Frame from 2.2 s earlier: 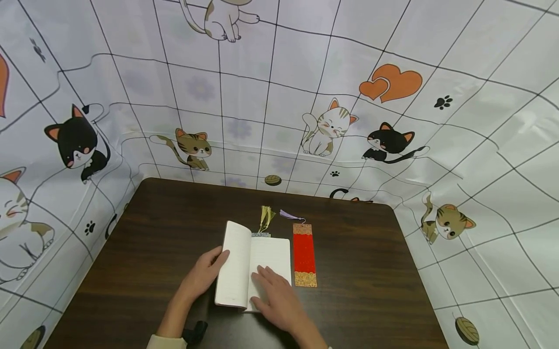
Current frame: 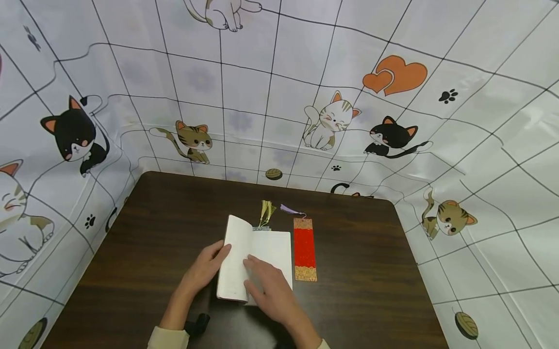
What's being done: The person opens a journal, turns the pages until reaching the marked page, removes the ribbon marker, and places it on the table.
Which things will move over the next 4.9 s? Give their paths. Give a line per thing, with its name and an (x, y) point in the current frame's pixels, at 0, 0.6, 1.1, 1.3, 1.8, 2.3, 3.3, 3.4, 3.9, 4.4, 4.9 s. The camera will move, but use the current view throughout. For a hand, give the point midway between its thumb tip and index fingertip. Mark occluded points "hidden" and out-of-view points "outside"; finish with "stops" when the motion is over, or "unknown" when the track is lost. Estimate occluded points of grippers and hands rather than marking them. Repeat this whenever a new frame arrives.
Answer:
pale green tasseled bookmark: (262, 229) (262, 229) (262, 229) (262, 229) (262, 229) (262, 229) (259, 260) (259, 260) (259, 261) (258, 261) (268, 256)
right hand: (242, 271) (249, 287) (255, 290) (256, 289) (269, 280) (260, 259) (261, 261) (263, 262) (262, 261) (263, 262) (274, 256)

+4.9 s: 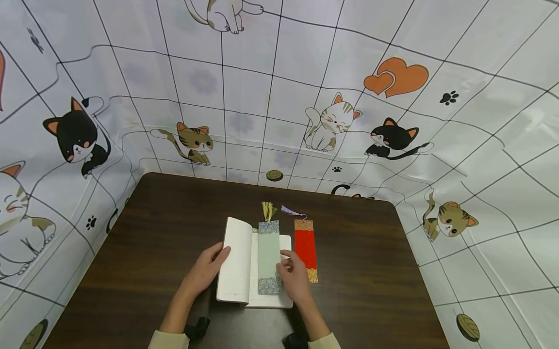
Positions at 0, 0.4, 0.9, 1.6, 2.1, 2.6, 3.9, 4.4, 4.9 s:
pale green tasseled bookmark: (269, 257) (294, 244) (320, 244) (327, 249) stops
right hand: (276, 257) (300, 247) (326, 248) (338, 250) (327, 248) (259, 272) (270, 299) (281, 258) (248, 270)

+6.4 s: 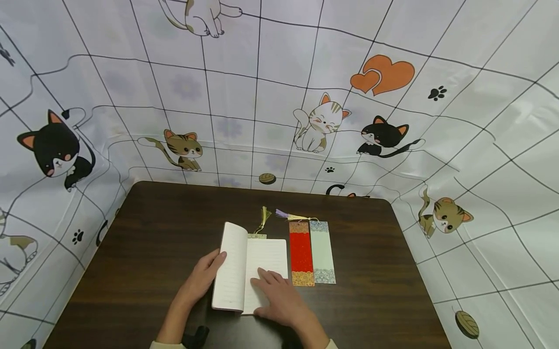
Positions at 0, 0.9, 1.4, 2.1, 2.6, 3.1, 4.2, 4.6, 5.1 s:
right hand: (249, 295) (262, 310) (265, 292) (245, 275) (231, 288) (239, 285) (249, 299) (261, 307) (266, 297)

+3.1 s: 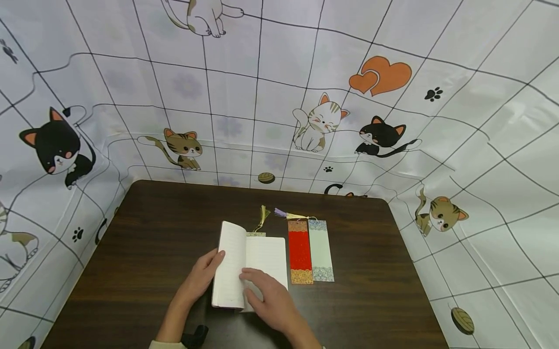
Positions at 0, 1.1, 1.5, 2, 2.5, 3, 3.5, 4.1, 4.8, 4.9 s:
right hand: (239, 283) (249, 296) (261, 305) (265, 294) (263, 268) (236, 281) (239, 278) (247, 291) (249, 295) (250, 295)

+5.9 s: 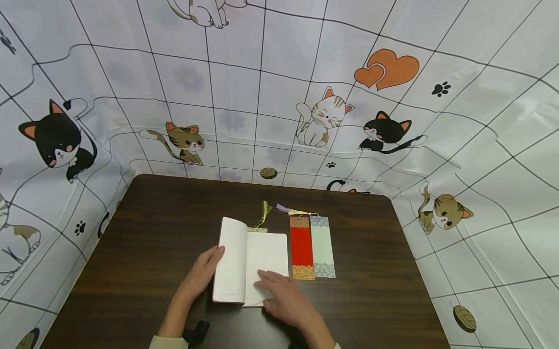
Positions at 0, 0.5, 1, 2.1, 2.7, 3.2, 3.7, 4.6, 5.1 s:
right hand: (257, 292) (266, 275) (253, 264) (244, 273) (251, 288) (256, 287) (268, 282) (245, 275) (232, 279)

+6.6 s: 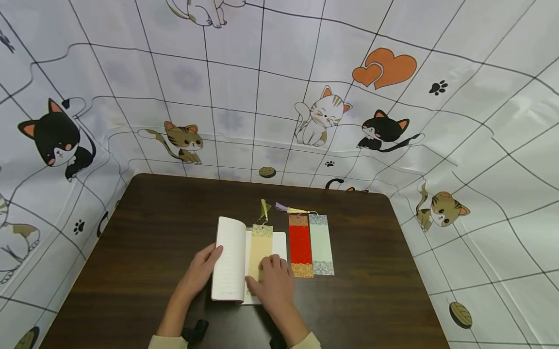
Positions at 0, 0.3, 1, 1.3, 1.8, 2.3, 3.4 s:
pale yellow tasseled bookmark: (259, 260) (262, 259) (273, 253) (272, 252) (292, 236) (329, 229) (341, 243)
right hand: (252, 273) (257, 267) (278, 264) (281, 259) (302, 245) (335, 239) (349, 251)

